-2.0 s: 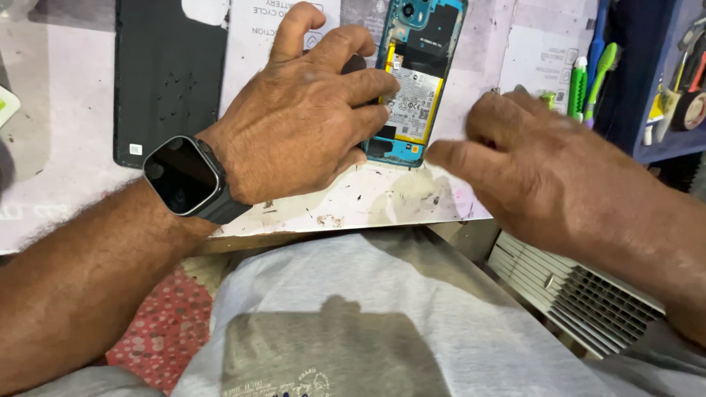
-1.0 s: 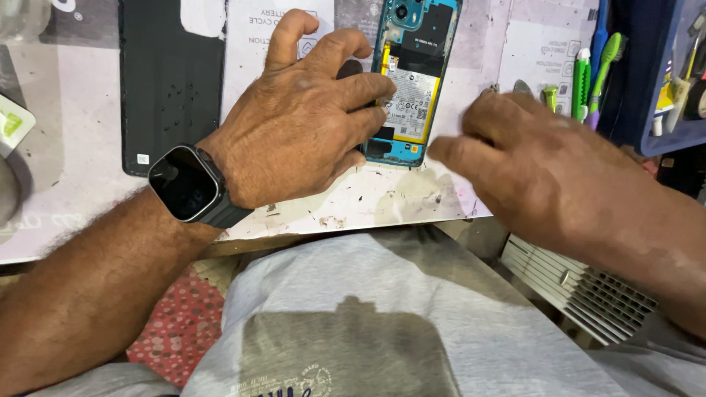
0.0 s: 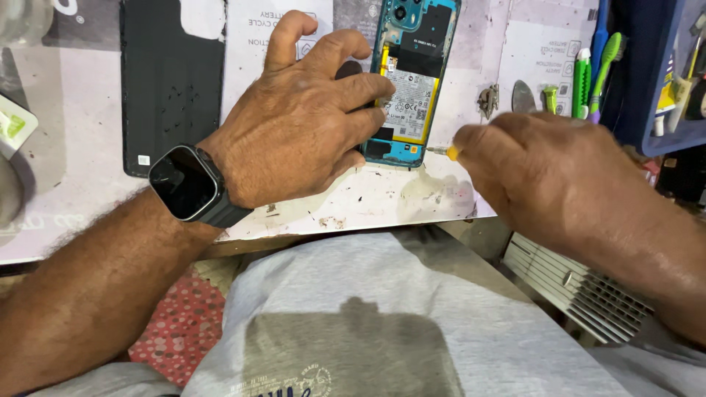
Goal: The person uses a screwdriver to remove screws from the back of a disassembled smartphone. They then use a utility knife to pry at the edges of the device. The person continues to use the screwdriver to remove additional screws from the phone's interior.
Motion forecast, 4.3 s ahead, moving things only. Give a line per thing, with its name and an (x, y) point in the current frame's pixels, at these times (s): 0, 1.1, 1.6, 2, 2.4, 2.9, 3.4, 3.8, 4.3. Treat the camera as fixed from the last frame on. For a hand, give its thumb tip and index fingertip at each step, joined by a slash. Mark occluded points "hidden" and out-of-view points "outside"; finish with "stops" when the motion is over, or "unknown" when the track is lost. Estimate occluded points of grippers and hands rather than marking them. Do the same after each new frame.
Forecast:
orange and yellow screwdriver: (455, 153) (519, 206) (528, 215) (516, 210) (508, 175) (499, 147) (487, 167) (471, 194) (463, 183)
opened teal smartphone: (409, 79) (407, 69) (407, 69) (407, 69) (407, 69) (407, 69) (407, 69) (394, 82) (401, 79)
left hand: (358, 161)/(379, 121) (422, 138)/(442, 118) (415, 138)/(418, 137) (400, 124)/(415, 99) (194, 60)/(184, 20) (158, 44)/(146, 12) (327, 133)/(336, 133) (373, 166)/(391, 145) (376, 171)/(397, 147)
right hand: (478, 167)/(470, 144) (514, 212)/(531, 201) (522, 219)/(541, 209) (511, 211)/(526, 201) (506, 183)/(515, 174) (497, 156)/(507, 147) (484, 175)/(499, 164) (467, 202)/(481, 190) (459, 191)/(476, 179)

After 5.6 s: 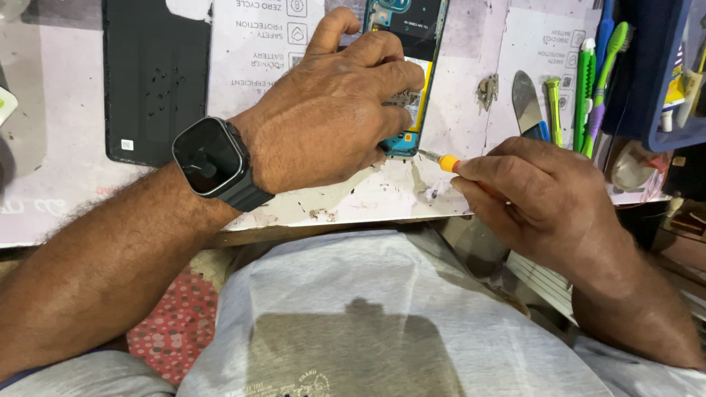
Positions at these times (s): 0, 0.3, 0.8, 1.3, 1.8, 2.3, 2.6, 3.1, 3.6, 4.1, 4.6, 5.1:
orange and yellow screwdriver: (455, 165) (455, 164) (433, 156) (450, 159) (435, 154) (432, 154) (441, 160) (431, 154) (439, 160) stops
left hand: (381, 156)/(403, 126) (381, 154)/(405, 126) (381, 146)/(406, 134) (377, 138)/(406, 133) (380, 136)/(403, 133) (376, 135)/(403, 134) (377, 134)/(402, 132) (378, 135)/(389, 136) (378, 136)/(392, 138) (380, 135)/(398, 135) (379, 137)/(395, 137) (379, 137)/(400, 136)
right hand: (456, 189)/(472, 166) (462, 187)/(469, 168) (454, 182)/(445, 158) (451, 181)/(473, 166) (458, 178)/(447, 157) (466, 176)/(464, 163) (447, 179)/(445, 145) (445, 177)/(446, 151) (458, 186)/(441, 144) (464, 177)/(441, 140) (456, 183)/(443, 147) (459, 181)/(446, 144)

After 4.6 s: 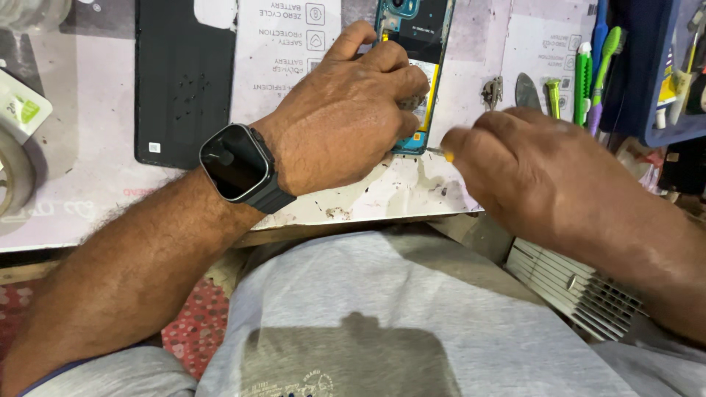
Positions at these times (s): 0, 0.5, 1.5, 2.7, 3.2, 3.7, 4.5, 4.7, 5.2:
orange and yellow screwdriver: (450, 157) (453, 155) (461, 155) (457, 149) (455, 150) (439, 147) (496, 183) (503, 198) (500, 206)
opened teal smartphone: (417, 62) (418, 61) (417, 56) (418, 57) (419, 57) (417, 55) (439, 18) stops
left hand: (390, 132)/(406, 132) (391, 132)/(411, 131) (388, 136)/(411, 125) (390, 130)/(415, 124) (391, 128)/(412, 127) (391, 133)/(413, 125) (437, 134)/(441, 129) (442, 127)/(465, 107) (434, 133)/(455, 104)
right hand: (468, 176)/(455, 140) (471, 174)/(458, 138) (471, 176)/(480, 156) (458, 171)/(475, 153) (459, 172)/(462, 130) (459, 177)/(458, 139) (495, 196)/(518, 182) (505, 210)/(528, 198) (512, 221)/(536, 212)

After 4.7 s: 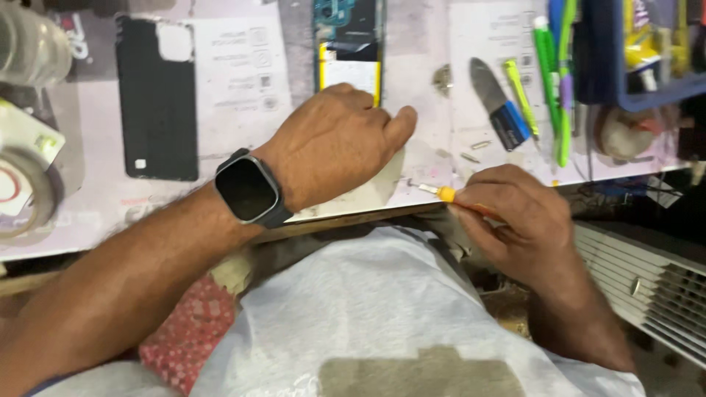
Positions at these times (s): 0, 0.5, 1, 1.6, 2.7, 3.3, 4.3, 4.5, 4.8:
orange and yellow screwdriver: (457, 198) (462, 207) (493, 185) (487, 182) (423, 109) (435, 122) stops
green utility knife: (547, 75) (547, 75) (547, 75) (547, 75) (547, 75) (539, 41) (485, 145) (456, 139) (408, 167)
left hand: (376, 139)/(393, 118) (378, 145)/(392, 116) (389, 117)/(396, 103) (378, 109)/(385, 95) (379, 121)/(378, 100) (367, 145)/(381, 95) (404, 160)/(411, 114) (389, 146)/(387, 136) (373, 155)/(372, 137)
right hand: (450, 208)/(461, 194) (463, 219)/(478, 207) (494, 201)/(515, 189) (486, 187)/(507, 180) (430, 126)/(444, 123) (545, 81)/(549, 68) (477, 155)/(501, 132) (483, 155)/(503, 132) (421, 190)/(418, 157)

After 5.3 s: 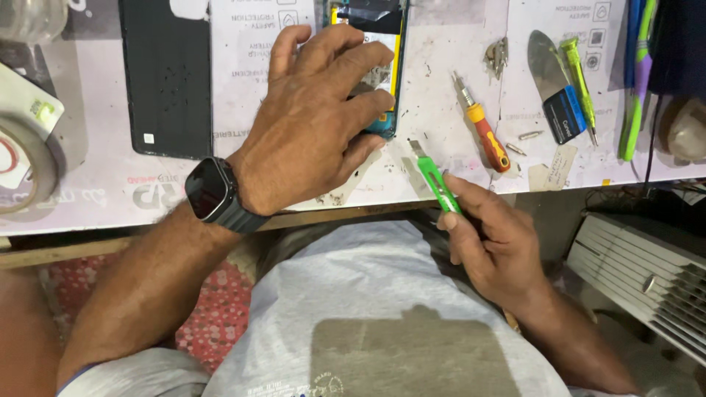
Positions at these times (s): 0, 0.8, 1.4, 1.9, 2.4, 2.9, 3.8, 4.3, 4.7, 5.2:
green utility knife: (439, 187) (425, 179) (414, 177) (419, 187) (416, 176) stops
opened teal smartphone: (367, 44) (366, 43) (360, 39) (358, 34) (356, 32) (356, 32) (358, 34) (356, 34) (365, 35) (369, 34)
left hand: (380, 148)/(387, 108) (380, 147)/(387, 111) (374, 140)/(377, 126) (375, 140)/(376, 125) (377, 137)/(376, 125) stops
right hand: (449, 219)/(449, 179) (435, 212)/(436, 170) (430, 208)/(423, 173) (433, 202)/(418, 174) (431, 203)/(427, 166) (434, 199)/(421, 170) (433, 200)/(425, 167) (434, 196)/(422, 168) (437, 193)/(422, 167) (436, 198)/(423, 171)

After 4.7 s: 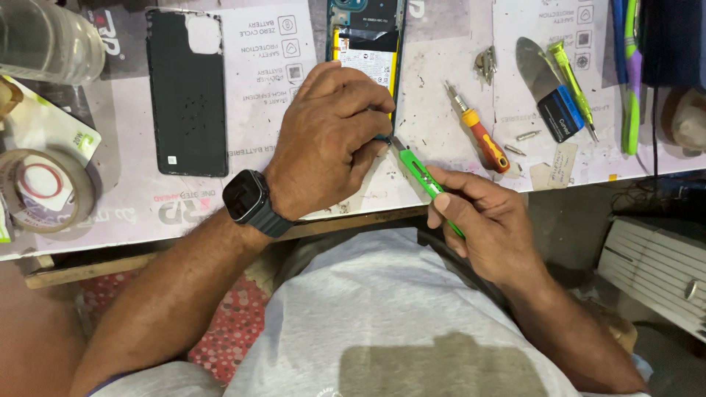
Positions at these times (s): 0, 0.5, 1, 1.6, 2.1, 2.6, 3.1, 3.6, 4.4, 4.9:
orange and yellow screwdriver: (475, 126) (475, 126) (475, 126) (475, 126) (475, 126) (475, 126) (475, 126) (475, 126) (494, 136) (442, 165)
green utility knife: (426, 182) (425, 185) (426, 187) (447, 179) (474, 181) (512, 165) (452, 193) (635, 184) (622, 83) (622, 83)
opened teal smartphone: (365, 56) (369, 55) (360, 51) (358, 50) (358, 50) (358, 50) (358, 50) (358, 50) (384, 46) (359, 71)
left hand: (383, 144)/(383, 135) (382, 144)/(382, 135) (376, 143)/(376, 134) (385, 153)/(391, 137) (364, 120)/(357, 114) (209, 119)/(218, 116) (349, 157)/(356, 123) (369, 156)/(377, 132) (368, 156)/(368, 131) (357, 134)/(372, 126)
right hand: (444, 197)/(429, 174) (443, 203)/(429, 177) (446, 211)/(435, 183) (463, 203)/(454, 173) (484, 208)/(478, 171) (522, 191)/(521, 153) (451, 276)/(450, 177) (583, 176)/(616, 154) (510, 168)/(517, 128) (488, 187)/(499, 166)

